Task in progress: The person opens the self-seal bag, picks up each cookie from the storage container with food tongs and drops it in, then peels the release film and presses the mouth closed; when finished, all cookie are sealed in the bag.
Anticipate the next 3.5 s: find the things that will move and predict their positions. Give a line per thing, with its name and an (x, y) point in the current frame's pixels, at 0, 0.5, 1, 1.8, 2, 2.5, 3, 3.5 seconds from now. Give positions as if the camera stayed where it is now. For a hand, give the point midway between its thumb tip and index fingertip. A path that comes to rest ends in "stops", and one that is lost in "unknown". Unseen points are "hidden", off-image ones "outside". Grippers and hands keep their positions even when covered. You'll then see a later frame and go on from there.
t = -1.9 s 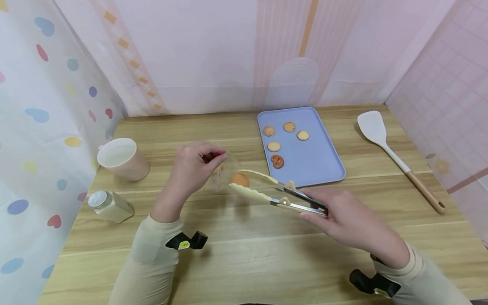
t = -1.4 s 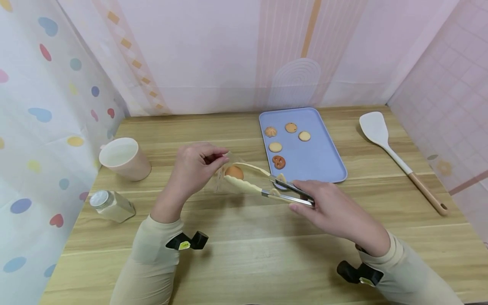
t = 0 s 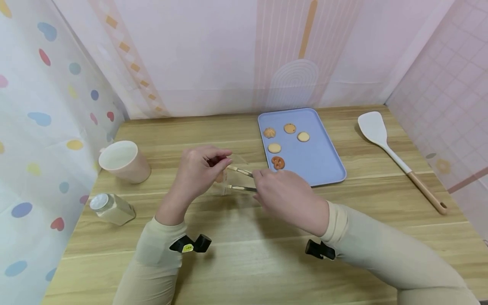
yellow-tipped metal tongs: (247, 180) (241, 177) (240, 178) (247, 180) (251, 181) (255, 179) (255, 172) (265, 169)
clear self-seal bag: (226, 176) (228, 176) (228, 176) (223, 178) (223, 179) (229, 173) (231, 166) (234, 163)
round golden-brown cookie: (221, 177) (220, 176) (218, 177) (217, 179) (216, 180) (221, 176) (227, 172) (232, 168)
left hand: (222, 157) (221, 156) (219, 155) (217, 156) (217, 156) (217, 166) (212, 168) (212, 167)
right hand: (247, 190) (241, 188) (239, 190) (248, 191) (252, 191) (256, 190) (254, 181) (263, 180)

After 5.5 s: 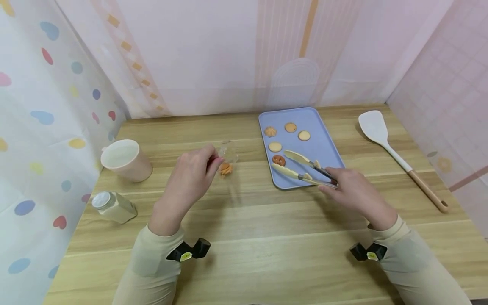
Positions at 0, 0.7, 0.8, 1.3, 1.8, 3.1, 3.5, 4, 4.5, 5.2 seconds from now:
yellow-tipped metal tongs: (308, 171) (307, 171) (308, 170) (307, 170) (310, 170) (313, 171) (305, 184) (294, 204) (277, 203) (285, 195)
clear self-seal bag: (227, 161) (229, 163) (231, 163) (231, 168) (232, 168) (233, 168) (234, 169) (234, 170) (232, 173) (237, 178)
round golden-brown cookie: (225, 169) (226, 169) (228, 170) (229, 173) (229, 173) (230, 173) (231, 174) (231, 174) (231, 174) (236, 180)
dark reddish-brown cookie: (278, 161) (278, 161) (280, 158) (282, 158) (285, 158) (285, 157) (269, 168) (248, 190) (231, 191) (246, 182)
left hand: (209, 161) (214, 160) (217, 162) (218, 164) (219, 165) (220, 166) (221, 166) (221, 166) (222, 170) (225, 173)
right hand: (308, 182) (306, 179) (308, 180) (308, 182) (310, 181) (313, 180) (309, 193) (300, 217) (286, 217) (291, 206)

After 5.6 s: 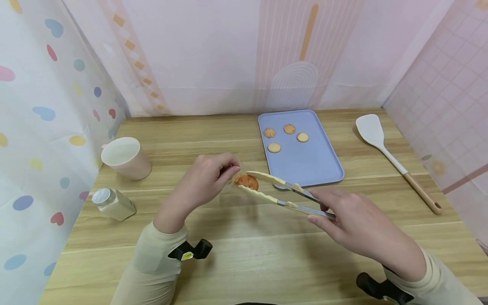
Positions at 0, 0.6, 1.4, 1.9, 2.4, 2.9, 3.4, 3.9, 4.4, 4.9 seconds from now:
yellow-tipped metal tongs: (286, 195) (279, 194) (270, 191) (275, 188) (283, 187) (311, 163) (311, 152) (312, 156) stops
clear self-seal bag: (238, 178) (239, 181) (239, 183) (238, 182) (237, 182) (239, 181) (238, 181) (235, 183) (238, 187) (248, 182)
round golden-brown cookie: (238, 179) (238, 180) (237, 181) (236, 179) (234, 177) (235, 176) (234, 171) (233, 169) (233, 169) hidden
dark reddish-brown cookie: (248, 182) (245, 184) (243, 188) (242, 186) (241, 187) (241, 186) (238, 190) (240, 188) (240, 188) (241, 184)
left hand: (228, 170) (231, 172) (231, 171) (226, 168) (225, 167) (225, 166) (220, 166) (248, 222) (237, 210) (245, 177)
right hand: (293, 206) (290, 206) (282, 195) (285, 193) (301, 197) (321, 176) (317, 165) (316, 166) (318, 169) (314, 166)

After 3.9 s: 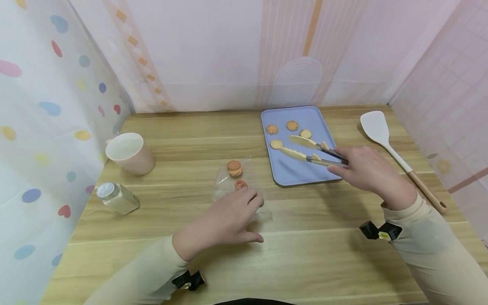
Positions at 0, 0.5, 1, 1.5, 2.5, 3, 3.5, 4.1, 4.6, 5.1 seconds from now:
yellow-tipped metal tongs: (314, 153) (316, 156) (315, 155) (308, 153) (300, 152) (300, 152) (301, 152) (301, 153) (301, 153) (308, 152)
clear self-seal bag: (236, 180) (239, 184) (249, 179) (243, 177) stops
dark reddish-brown cookie: (241, 185) (241, 185) (243, 181) (245, 177) (239, 175) stops
left hand: (249, 218) (238, 206) (246, 174) (245, 157) (239, 154) stops
right hand: (318, 164) (319, 166) (316, 164) (309, 163) (300, 162) (300, 159) (301, 161) (301, 164) (302, 161) (309, 160)

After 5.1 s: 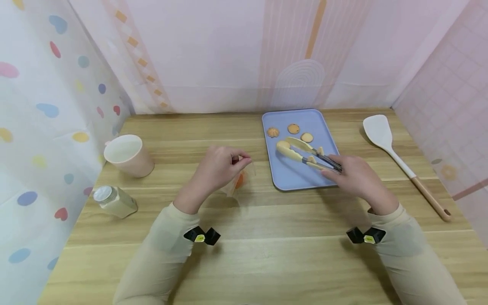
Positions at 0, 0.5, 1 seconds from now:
yellow-tipped metal tongs: (310, 156) (315, 162) (319, 169)
clear self-seal bag: (239, 179) (243, 169) (241, 166)
dark reddish-brown cookie: (239, 180) (241, 174) (243, 169)
round pale cookie: (283, 146) (286, 150) (286, 156)
left hand: (240, 161) (249, 151) (251, 144)
right hand: (310, 164) (317, 169) (323, 175)

